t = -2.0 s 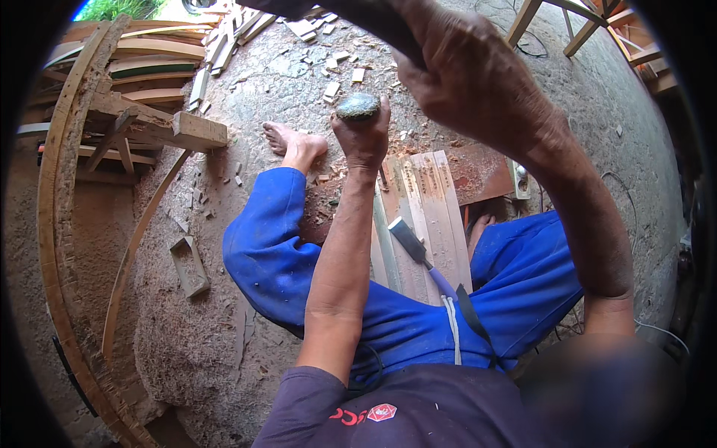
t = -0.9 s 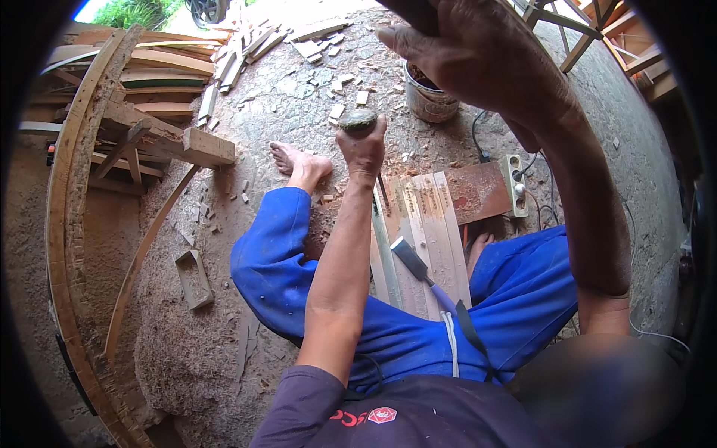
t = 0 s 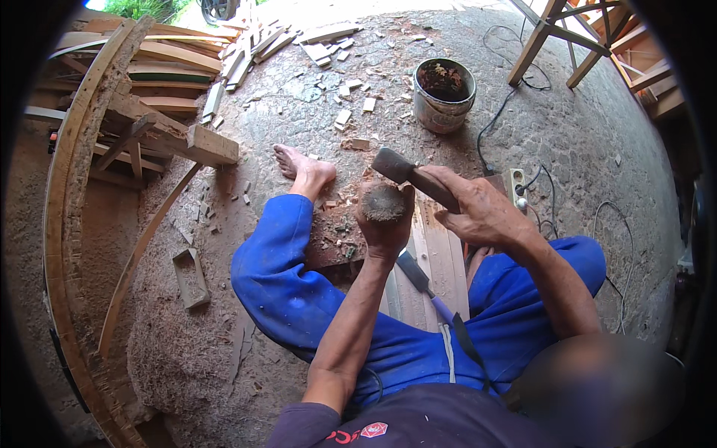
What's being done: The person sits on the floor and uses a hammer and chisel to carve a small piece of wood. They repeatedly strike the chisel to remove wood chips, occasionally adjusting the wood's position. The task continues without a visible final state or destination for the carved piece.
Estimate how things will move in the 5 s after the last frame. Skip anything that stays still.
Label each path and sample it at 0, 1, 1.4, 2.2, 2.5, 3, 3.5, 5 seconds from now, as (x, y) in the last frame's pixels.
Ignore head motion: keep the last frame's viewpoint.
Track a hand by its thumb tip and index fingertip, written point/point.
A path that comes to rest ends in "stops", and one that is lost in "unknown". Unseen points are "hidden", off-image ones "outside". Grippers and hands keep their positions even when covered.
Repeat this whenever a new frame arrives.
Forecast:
long chisel with mushroomed wooden handle: (383, 204) (358, 118) (362, 157) (380, 180) (384, 192) (393, 184) (393, 185) (374, 147)
hatchet-style hammer with wooden handle: (423, 183) (445, 245) (446, 242) (459, 179) (426, 208) (460, 168) (451, 231) (448, 234)
left hand: (409, 190)/(392, 187) (393, 114)/(385, 124) (394, 148)/(387, 161) (408, 176)/(396, 178) (415, 180)/(407, 177) (418, 187)/(409, 182) (422, 177)/(407, 182) (411, 142)/(396, 150)
right hand: (442, 214)/(423, 168) (435, 264)/(439, 239) (434, 261)/(438, 236) (452, 221)/(467, 146) (444, 242)/(434, 191) (472, 209)/(470, 159) (438, 255)/(445, 222) (434, 252)/(439, 240)

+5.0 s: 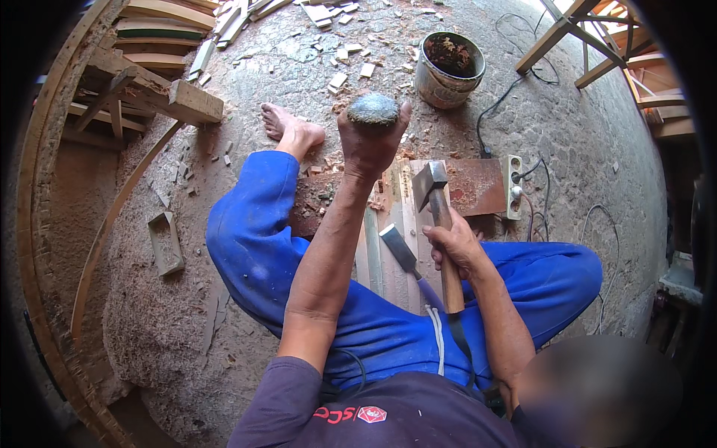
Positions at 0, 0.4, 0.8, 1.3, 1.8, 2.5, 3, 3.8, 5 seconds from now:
long chisel with mushroomed wooden handle: (372, 111) (377, 112) (370, 117) (364, 118) (380, 184) (381, 175) (380, 176) (379, 176) (389, 179)
hatchet-style hammer with wooden handle: (440, 213) (441, 212) (442, 209) (461, 126) (406, 131) (417, 120) (412, 156) (432, 115) (425, 171)
left hand: (413, 110)/(396, 117) (413, 109)/(396, 119) (408, 116)/(390, 122) (398, 116)/(382, 122) (395, 105)/(387, 96) (397, 102)/(390, 94) (412, 136)/(401, 120) (399, 99)/(392, 98) (422, 163)/(409, 140)
right hand: (424, 230)/(430, 218) (424, 232)/(430, 212) (425, 226)/(430, 210) (460, 169)/(471, 94) (435, 169)/(418, 109) (445, 164)/(426, 93) (449, 190)/(428, 134) (460, 168)/(444, 93) (454, 204)/(435, 151)

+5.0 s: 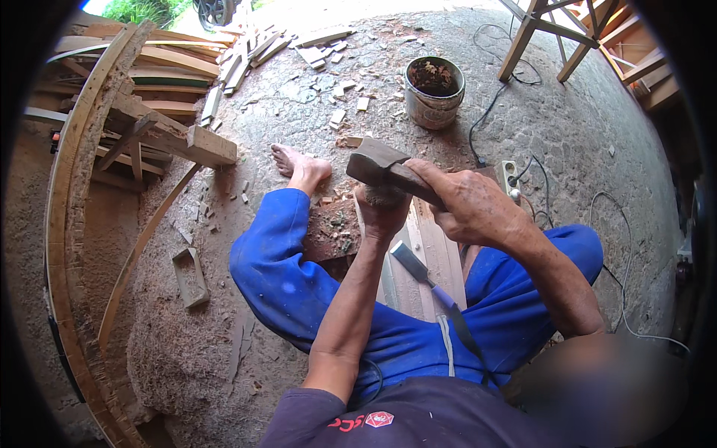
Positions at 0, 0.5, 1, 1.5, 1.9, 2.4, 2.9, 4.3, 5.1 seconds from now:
long chisel with mushroomed wooden handle: (383, 196) (366, 154) (353, 121) (348, 118) (347, 114) (345, 103) (342, 145) (379, 179) (377, 177)
hatchet-style hammer with wooden handle: (409, 181) (386, 154) (443, 224) (438, 230) (440, 230) (442, 233) (435, 225) (619, 64) (438, 212)
left hand: (410, 177)/(395, 159) (392, 147)/(380, 140) (370, 117)/(367, 118) (366, 118)/(366, 121) (366, 114)/(365, 120) (373, 101)/(366, 106) (370, 131)/(369, 145) (403, 181)/(393, 178) (398, 162)/(387, 171)
right hand: (440, 206)/(414, 163) (427, 179)/(408, 151) (438, 250)/(442, 214) (430, 250)/(435, 224) (431, 248)/(437, 223) (433, 254)/(436, 228) (425, 245)/(431, 224) (526, 84)/(573, 3) (426, 233)/(432, 208)

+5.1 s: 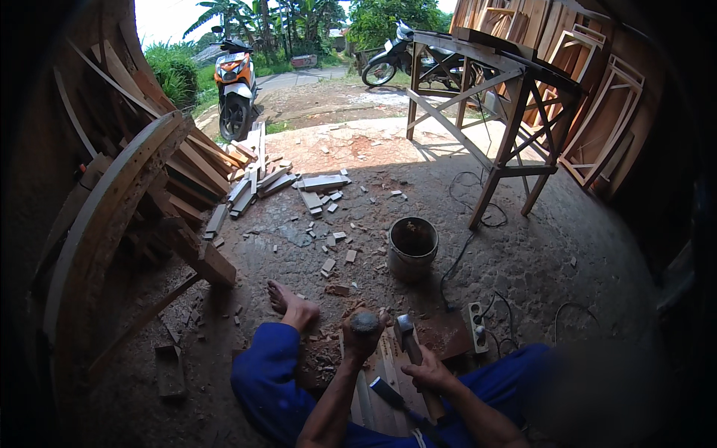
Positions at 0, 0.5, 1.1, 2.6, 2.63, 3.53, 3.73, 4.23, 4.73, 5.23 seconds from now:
long chisel with mushroomed wooden handle: (364, 324) (342, 303) (350, 284) (331, 295) (334, 294) (352, 297) (363, 343) (351, 293) (347, 278) (350, 284)
hatchet-style hammer with wooden handle: (413, 352) (397, 353) (407, 355) (415, 355) (415, 355) (390, 287) (371, 307) (413, 256) (378, 282) (384, 316)
left hand: (383, 313)/(373, 319) (365, 287)/(357, 297) (378, 279)/(365, 288) (360, 293)/(354, 300) (363, 293)/(356, 299) (375, 295)/(367, 292) (374, 294)/(369, 289) (371, 293)/(361, 292) (369, 280)/(366, 281) (378, 299)/(369, 290)
right hand: (403, 368)/(409, 349) (385, 366)/(390, 351) (396, 369)/(399, 358) (403, 370)/(408, 361) (403, 369)/(408, 360) (400, 316)/(389, 273) (404, 327)/(384, 295) (392, 280)/(386, 235) (396, 309)/(381, 268) (409, 333)/(390, 300)

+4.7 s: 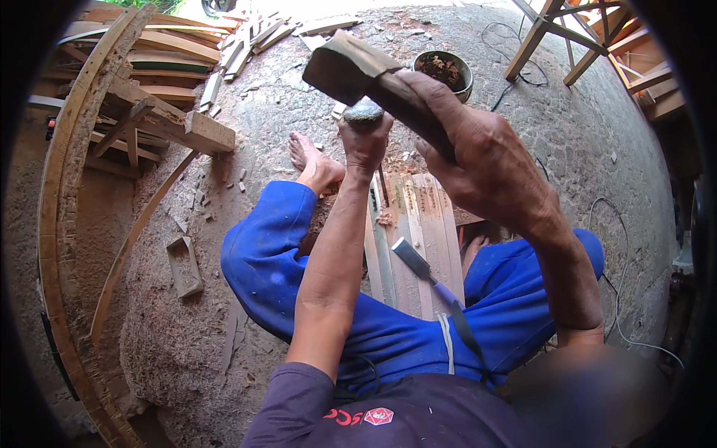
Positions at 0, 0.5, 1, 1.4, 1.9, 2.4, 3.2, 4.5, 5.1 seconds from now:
long chisel with mushroomed wooden handle: (363, 113) (367, 120) (370, 127) (364, 111) (369, 120) (373, 130) hidden (373, 116) (367, 110)
hatchet-style hammer with wooden handle: (403, 101) (412, 158) (398, 62) (410, 98) (414, 162) (396, 86) (402, 152) (433, 21) (384, 49)
left hand: (392, 115)/(387, 116) (404, 139)/(392, 127) (399, 123)/(389, 124) (391, 111)/(385, 112) (409, 139)/(398, 130) (403, 129)/(391, 124) (403, 138)/(388, 124) (397, 115)/(391, 119) (390, 110)/(383, 105)
right hand: (431, 144)/(407, 79) (446, 185)/(421, 136) (442, 116)/(417, 53) (438, 138)/(418, 77) (447, 190)/(423, 142) (437, 126)/(423, 92) (441, 178)/(416, 137) (436, 69)/(424, 45) (419, 102)/(402, 63)

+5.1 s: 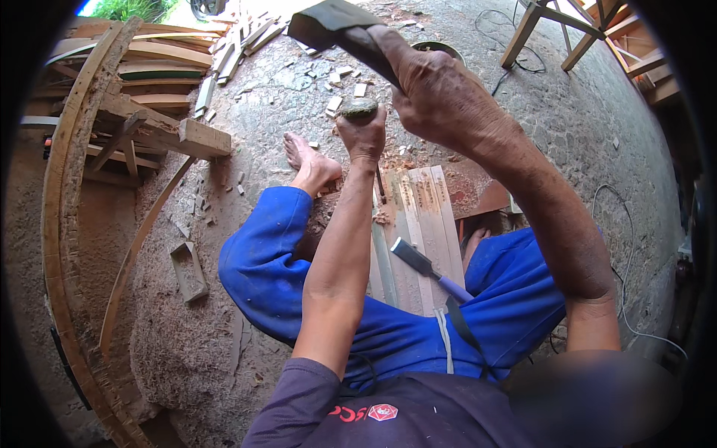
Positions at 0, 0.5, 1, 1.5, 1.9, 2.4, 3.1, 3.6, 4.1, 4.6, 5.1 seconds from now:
long chisel with mushroomed wooden handle: (358, 110) (362, 108) (364, 104) (355, 98) (369, 138) (361, 123) (357, 135) (361, 128) (370, 127) (355, 131) (364, 128)
hatchet-style hammer with wooden handle: (367, 49) (388, 92) (471, 210) (450, 229) (447, 218) (450, 215) (451, 216) (450, 214) (451, 215) (454, 210) (461, 180)
left hand: (382, 109)/(375, 104) (378, 104)/(372, 101) (376, 105)/(375, 110) (382, 105)/(371, 114) (393, 130)/(382, 142) (398, 126)/(386, 136) (387, 118)/(374, 129) (394, 120)/(380, 129) (398, 123)/(386, 130) (390, 126)/(378, 134) (392, 124)/(382, 131)
right hand: (406, 102)/(387, 62) (418, 128)/(401, 95) (460, 238)/(469, 204) (445, 250)/(448, 215) (438, 241)/(442, 210) (439, 238)/(444, 208) (440, 237)/(445, 208) (440, 237)/(445, 208) (441, 237)/(447, 208) (442, 228)/(445, 210) (449, 210)/(451, 153)

